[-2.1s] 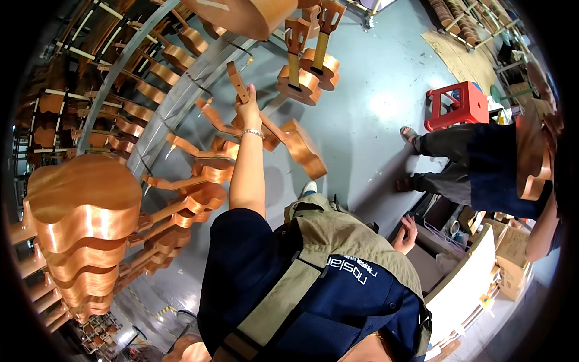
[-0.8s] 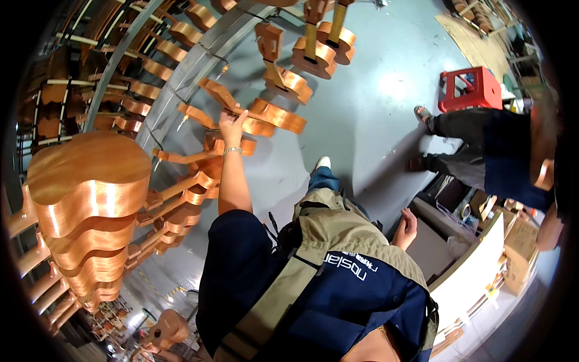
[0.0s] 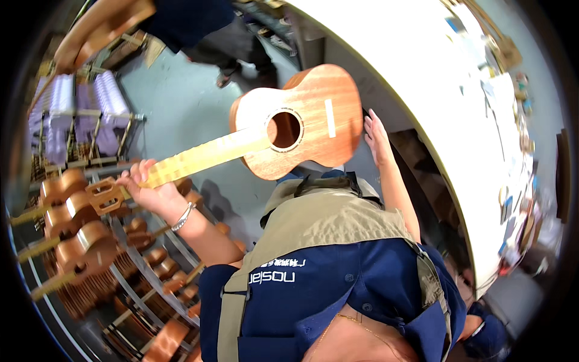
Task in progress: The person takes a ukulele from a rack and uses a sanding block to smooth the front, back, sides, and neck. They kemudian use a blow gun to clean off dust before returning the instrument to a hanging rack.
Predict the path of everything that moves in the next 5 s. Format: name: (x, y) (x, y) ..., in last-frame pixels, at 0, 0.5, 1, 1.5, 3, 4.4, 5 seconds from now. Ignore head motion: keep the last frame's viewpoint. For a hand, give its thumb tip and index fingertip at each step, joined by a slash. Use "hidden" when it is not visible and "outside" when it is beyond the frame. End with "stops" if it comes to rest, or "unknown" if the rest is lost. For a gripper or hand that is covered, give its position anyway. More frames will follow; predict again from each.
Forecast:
wooden ukulele with taped fretboard: (276, 132) (372, 80) (401, 33) (428, 47) (503, 97) (514, 88) (421, 26)
left hand: (117, 181)/(129, 179) (272, 26)/(288, 24) outside outside unknown
right hand: (375, 119)/(370, 113) (439, 121)/(418, 111) (463, 118)/(443, 99) (464, 129)/(446, 110) (461, 110)/(482, 121) (501, 106)/(514, 114) (456, 106)/(463, 107)

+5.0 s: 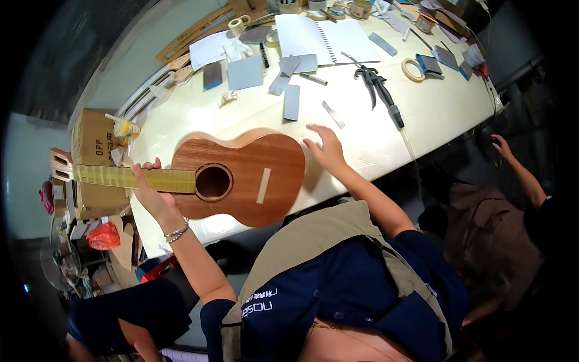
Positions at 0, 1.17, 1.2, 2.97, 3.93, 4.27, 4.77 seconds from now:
wooden ukulele with taped fretboard: (210, 181) (222, 196) (222, 195) (229, 197) (228, 206) (222, 204) (219, 207)
gray-blue sanding pad: (291, 102) (252, 165) (248, 165) (239, 148) (292, 169) (274, 140) (244, 207)
left hand: (135, 168)/(140, 164) (126, 197)/(143, 195) (125, 197)/(143, 195) (148, 247)/(155, 247) (154, 255)/(161, 257) (151, 246)/(157, 246) (156, 253)/(164, 252)
right hand: (307, 140)/(310, 127) (271, 190)/(248, 164) (269, 189)/(245, 163) (254, 167)/(240, 142) (297, 205)/(281, 177) (288, 160)/(272, 141) (281, 245)/(250, 206)

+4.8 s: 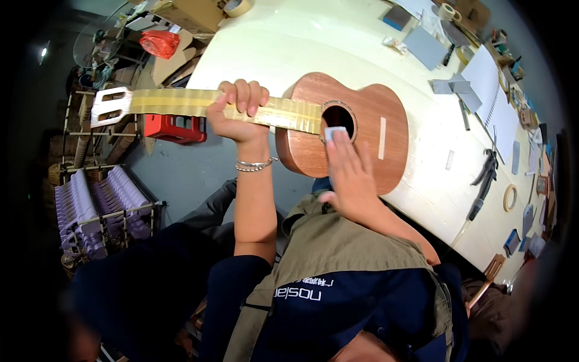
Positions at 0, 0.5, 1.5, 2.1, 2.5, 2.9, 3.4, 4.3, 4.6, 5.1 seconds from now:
wooden ukulele with taped fretboard: (330, 121) (331, 129) (354, 122) (343, 113) (334, 113) (333, 109) (358, 113) (329, 112) (303, 109) (290, 123)
gray-blue sanding pad: (337, 140) (345, 142) (327, 152) (337, 151) (344, 139) (412, 136) (368, 68) hidden hidden hidden
left hand: (218, 99)/(228, 105) (221, 108)/(228, 113) (244, 66)/(255, 74) (219, 106)/(230, 108) (217, 115)/(225, 117) (215, 106)/(225, 110) (270, 69)/(278, 78) (451, 63)/(431, 62) (337, 28)/(349, 21) (314, 33)/(328, 39)
right hand: (328, 199)/(345, 146) (316, 190)/(335, 138) (337, 182)/(317, 149) (343, 197)/(337, 155) (356, 181)/(356, 142) (403, 158)/(408, 132) (374, 103)/(372, 68) (410, 106)/(400, 55) (380, 91)/(352, 38) (371, 93)/(344, 42)

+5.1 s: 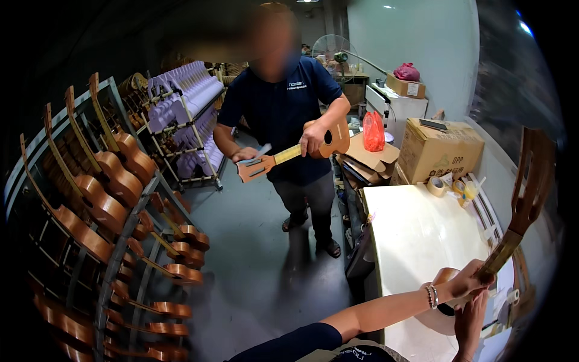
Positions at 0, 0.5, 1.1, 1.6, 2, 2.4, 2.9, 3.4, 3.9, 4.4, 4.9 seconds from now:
wooden ukulele with taped fretboard: (445, 299) (460, 305) (467, 312) (482, 341) (485, 345) (461, 337) (442, 340) (416, 330) (375, 295) (356, 293) (339, 294)
gray-blue sanding pad: hidden hidden hidden (487, 321) (484, 321) (465, 330) (447, 336) (446, 333) (442, 317) (423, 305) (437, 331)
left hand: (492, 281)/(487, 283) (493, 288)/(486, 297) (449, 287)/(450, 297) (502, 321)/(493, 326) (494, 325)/(487, 331) (431, 332)/(445, 335) outside/(404, 356) (351, 347)/(363, 341) (328, 280)/(328, 284) (317, 284)/(323, 284) (315, 286)/(318, 287)
right hand: (460, 314)/(479, 284) (458, 321)/(480, 292) (455, 333)/(468, 319) (460, 335)/(490, 318) (455, 341)/(490, 319) (451, 341)/(468, 325) (439, 354)/(456, 323) (436, 347)/(456, 327) (410, 337)/(437, 315) (395, 328)/(419, 308) (432, 339)/(435, 321)

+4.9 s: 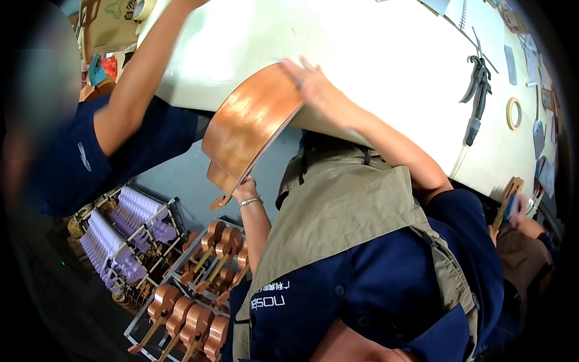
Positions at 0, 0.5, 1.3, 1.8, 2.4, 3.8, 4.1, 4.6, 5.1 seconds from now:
wooden ukulele with taped fretboard: (240, 140) (242, 137) (255, 135) (202, 133) (205, 45) (202, 96) (200, 116) (214, 141) (205, 132)
gray-blue sanding pad: (291, 73) (283, 62) (289, 63) (273, 28) outside (248, 52) (245, 79) (271, 48) (266, 49)
left hand: (224, 171)/(225, 167) (234, 170)/(235, 166) (220, 172)/(227, 161) (139, 175)/(146, 177) outside/(136, 8) (106, 148)/(118, 128) (115, 174)/(133, 166) (152, 195)/(161, 196) (135, 186)/(149, 183)
right hand: (289, 102)/(274, 67) (279, 105)/(269, 63) (303, 77)/(289, 50) (290, 53)/(272, 21) (236, 96)/(223, 8) (257, 83)/(242, 27) (251, 92)/(239, 41) (281, 55)/(258, 46) (265, 74)/(252, 43)

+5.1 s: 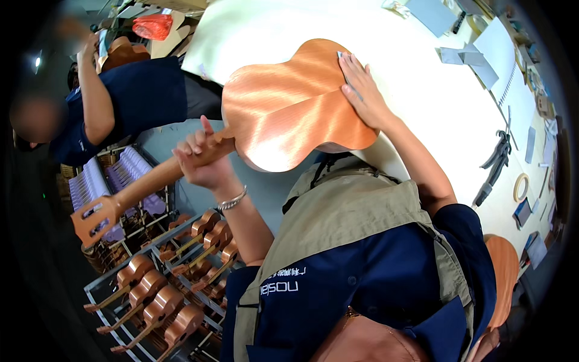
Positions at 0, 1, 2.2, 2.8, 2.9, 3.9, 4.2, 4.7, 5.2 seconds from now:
wooden ukulele with taped fretboard: (267, 122) (280, 117) (289, 115) (277, 124) (277, 122) (285, 113) (293, 97) (326, 43) (329, 72)
gray-blue sanding pad: (346, 71) (337, 70) (247, 149) (332, 114) (322, 120) (280, 116) (392, 124) (452, 182) (389, 105)
left hand: (175, 147)/(191, 150) (180, 151)/(194, 164) (182, 167)/(206, 178) (179, 164)/(194, 175) (179, 164)/(194, 175) (176, 157)/(196, 171) (147, 161)/(178, 136) (421, 87)/(426, 71) (341, 91)/(356, 52)
right hand: (338, 92)/(336, 61) (318, 85)/(317, 53) (264, 193)/(250, 146) (354, 134)/(353, 98) (349, 133)/(347, 98) (308, 134)/(302, 95) (396, 140)/(392, 112) (460, 192)/(456, 167) (375, 125)/(391, 101)

